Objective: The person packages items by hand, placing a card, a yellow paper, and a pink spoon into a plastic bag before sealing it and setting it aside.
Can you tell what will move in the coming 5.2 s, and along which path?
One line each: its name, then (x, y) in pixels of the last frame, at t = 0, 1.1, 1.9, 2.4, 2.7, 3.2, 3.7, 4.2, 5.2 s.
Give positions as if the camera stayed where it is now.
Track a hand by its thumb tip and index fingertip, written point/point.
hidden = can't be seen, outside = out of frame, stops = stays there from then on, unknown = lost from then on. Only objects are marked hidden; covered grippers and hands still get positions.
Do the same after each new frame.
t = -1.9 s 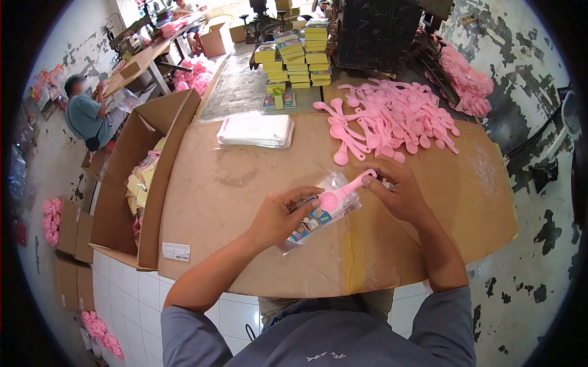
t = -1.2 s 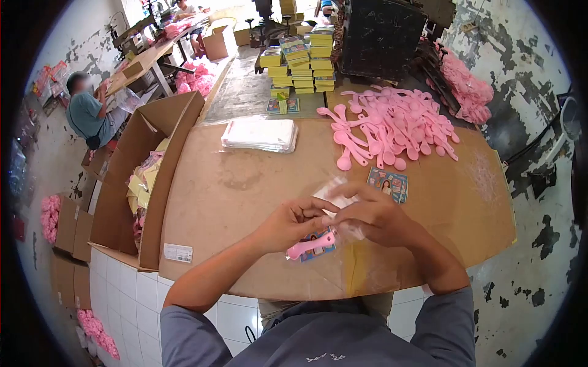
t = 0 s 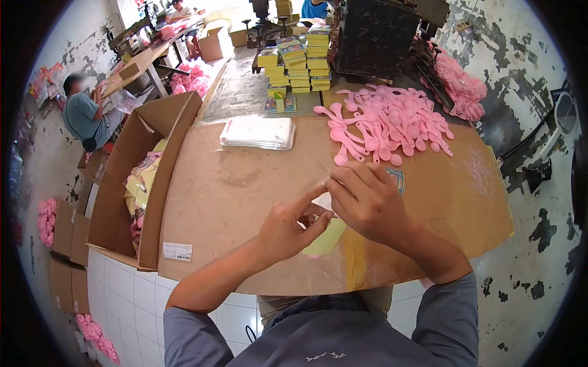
pink plastic spoon: (317, 252) (313, 262) (321, 246) (322, 239) (332, 235) (338, 239) (337, 242) (337, 227) hidden
blue picture card with yellow back: (325, 239) (324, 244) (327, 228) (325, 220) (332, 216) (338, 219) (337, 219) (333, 205) hidden
clear plastic bag: (325, 231) (325, 236) (329, 221) (326, 214) (332, 214) (338, 219) (337, 220) (333, 206) hidden
left hand: (326, 217)/(325, 186) (328, 221)/(332, 188) (325, 203)/(329, 196) (318, 196)/(320, 191) (320, 200)/(325, 193) (317, 202)/(326, 196) (321, 204)/(326, 196) (316, 192)/(318, 176) (318, 192)/(312, 182)
right hand: (337, 199)/(336, 184) (344, 194)/(342, 185) (482, 168)/(484, 156) (340, 213)/(333, 192) (347, 198)/(340, 192) (356, 196)/(348, 194) (351, 203)/(348, 197) (347, 214)/(339, 191) (388, 176)/(386, 165)

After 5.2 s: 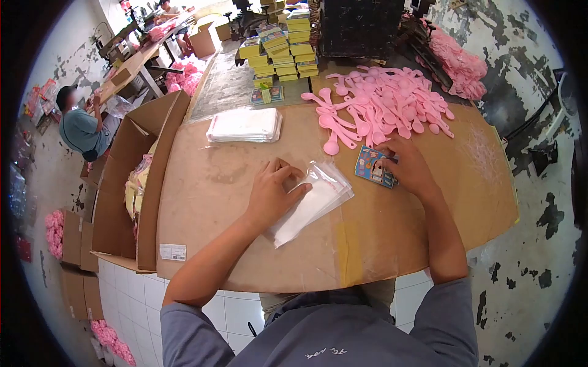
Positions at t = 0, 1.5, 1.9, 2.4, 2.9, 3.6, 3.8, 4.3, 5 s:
blue picture card with yellow back: (373, 166) (327, 210) (312, 207) (300, 206) (294, 202) (308, 229) (304, 236) (325, 213) (306, 233)
clear plastic bag: (305, 202) (307, 216) (306, 212) (299, 209) (292, 207) (307, 221) (305, 225) (319, 203) (305, 226)
pink plastic spoon: hidden hidden (338, 134) (340, 132) (330, 160) (307, 218) (301, 223) (299, 235) (297, 255)
left hand: (305, 184)/(299, 174) (312, 210)/(314, 183) (309, 199)/(308, 175) (302, 190)/(304, 174) (295, 186)/(297, 170) (314, 210)/(320, 198) (310, 209)/(319, 198) (305, 218)/(316, 188) (301, 205)/(303, 181)
right hand: (381, 162)/(379, 151) (336, 201)/(329, 188) (334, 202)/(328, 190) (344, 139)/(342, 128) (346, 166)/(337, 156) (327, 215)/(297, 179) (342, 198)/(314, 163) (337, 192)/(333, 186) (311, 194)/(310, 181)

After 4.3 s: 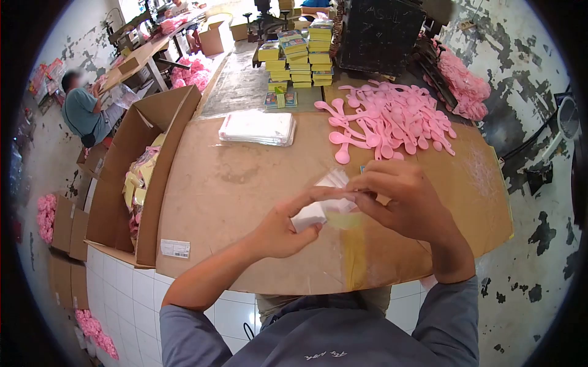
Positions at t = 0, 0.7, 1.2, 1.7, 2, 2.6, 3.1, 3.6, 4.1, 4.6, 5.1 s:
blue picture card with yellow back: (344, 217) (323, 235) (322, 239) (322, 244) (325, 231) (328, 226) (327, 214) (333, 213) (330, 213) (333, 210) (302, 174)
clear plastic bag: (340, 207) (323, 229) (324, 232) (324, 236) (326, 224) (327, 219) (327, 208) (333, 214) (330, 214) (333, 211) (304, 180)
pink plastic spoon: (318, 237) (317, 255) (315, 260) (313, 265) (324, 251) (331, 247) (326, 233) (334, 231) (333, 234) (333, 229) (314, 206)
left hand: (323, 221)/(336, 193) (319, 209)/(322, 186) (324, 215)/(328, 191) (324, 221)/(332, 195) (319, 207)/(323, 184) (318, 197)/(319, 179) (314, 193)/(318, 182) (315, 200)/(324, 192) (314, 196)/(324, 191) (319, 206)/(327, 187) (281, 174)/(281, 153)
right hand: (360, 198)/(357, 191) (332, 198)/(334, 185) (362, 189)/(362, 181) (347, 192)/(350, 185) (453, 178)/(453, 181) (437, 162)/(438, 147) (339, 201)/(332, 190) (352, 194)/(343, 190) (347, 203)/(340, 185) (348, 184)/(337, 173) (366, 171)/(361, 166)

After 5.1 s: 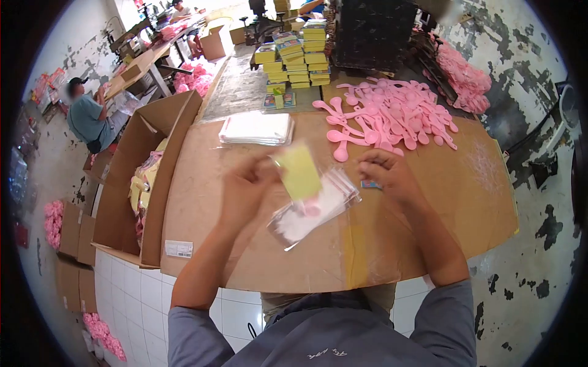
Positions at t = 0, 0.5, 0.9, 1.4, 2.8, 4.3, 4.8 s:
blue picture card with yellow back: (370, 183) (370, 183) (370, 183) (379, 176) (377, 173) (346, 179) (351, 179)
clear plastic bag: hidden (309, 208) (322, 202) (319, 205) (321, 204) (310, 213) (313, 211)
left hand: (277, 173)/(277, 152) (255, 152)/(254, 138) (317, 198)/(310, 177) (310, 195)/(305, 186) (304, 199)/(302, 193) (313, 196)/(307, 175) (314, 204)/(311, 177)
right hand: (362, 167)/(357, 163) (406, 174)/(401, 163) (489, 170)/(489, 158) (397, 180)/(395, 163) (491, 167)/(494, 154) (366, 178)/(358, 165) (367, 172)/(359, 160)

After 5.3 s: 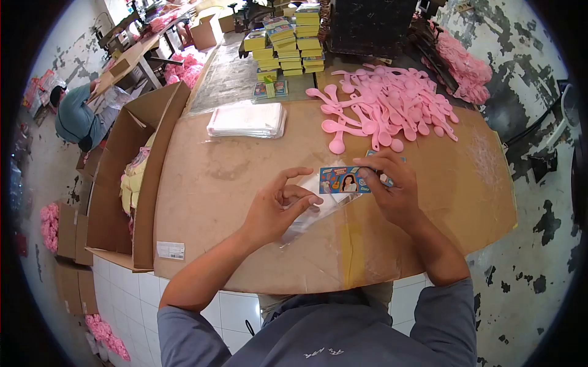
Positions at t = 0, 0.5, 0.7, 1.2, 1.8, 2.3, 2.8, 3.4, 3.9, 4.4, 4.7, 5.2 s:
pink plastic spoon: (341, 128) (341, 128) (341, 128) (341, 128) (339, 168) (315, 225) (334, 231) (314, 254) (299, 269) (301, 263) (311, 247) (316, 245)
blue picture card with yellow back: (345, 180) (324, 210) (324, 198) (305, 210) (299, 202) (316, 231) (330, 227) (315, 239) (310, 247) (306, 236) (313, 225) (314, 223)
clear plastic bag: (310, 211) (313, 217) (314, 207) (306, 206) (297, 208) (317, 224) (325, 219) (313, 228) (308, 241) (305, 229) (312, 213) (314, 214)
left hand: (312, 202)/(307, 172) (317, 210)/(315, 179) (313, 203)/(309, 173) (307, 194)/(306, 175) (303, 190)/(304, 173) (320, 213)/(326, 202) (313, 208)/(322, 185) (319, 216)/(324, 191) (316, 222)/(313, 190) (311, 207)/(313, 181) (312, 198)/(316, 185) (302, 186)/(314, 184)
right hand: (365, 172)/(358, 160) (340, 198)/(333, 189) (345, 187)/(342, 177) (355, 139)/(346, 126) (351, 177)/(340, 162) (331, 213)/(302, 183) (344, 224)/(339, 217) (332, 197)/(325, 180) (321, 195)/(321, 183) (511, 172)/(510, 159) (496, 167)/(496, 153) (331, 208)/(325, 192)

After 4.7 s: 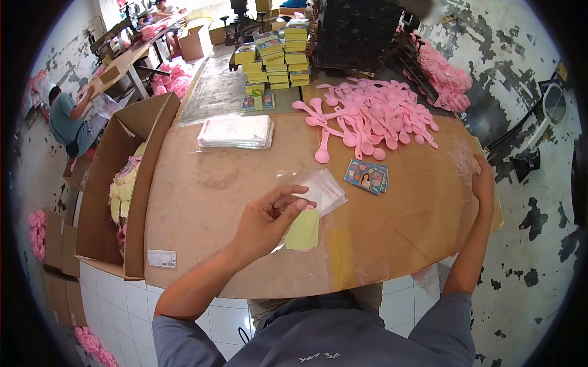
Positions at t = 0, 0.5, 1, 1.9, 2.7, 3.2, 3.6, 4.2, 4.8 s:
pink plastic spoon: (302, 249) (308, 247) (319, 235) (317, 241) (321, 228) (169, 112) hidden hidden hidden
blue picture card with yellow back: (302, 229) (304, 227) (314, 217) (313, 221) (309, 204) (152, 126) hidden hidden hidden
clear plastic bag: (301, 217) (303, 218) (314, 215) (313, 221) (309, 204) (158, 122) hidden hidden hidden
blue picture card with yellow back: (365, 176) (365, 176) (365, 176) (365, 176) (365, 176) (364, 176) (364, 175) (332, 209) (340, 182)
left hand: (301, 203)/(304, 191) (291, 192)/(303, 190) (293, 202)/(298, 194) (297, 201)/(298, 194) (301, 207)/(303, 191) (148, 146)/(157, 131) (294, 197)/(288, 184) (290, 192)/(288, 184) (297, 197)/(292, 181)
right hand: (476, 169)/(476, 156) (320, 211)/(313, 197) (329, 194)/(322, 191) (330, 205)/(323, 192) (329, 209)/(320, 187) (364, 168)/(361, 157) (373, 175)/(371, 161) (336, 203)/(332, 196) (345, 182)/(340, 166)

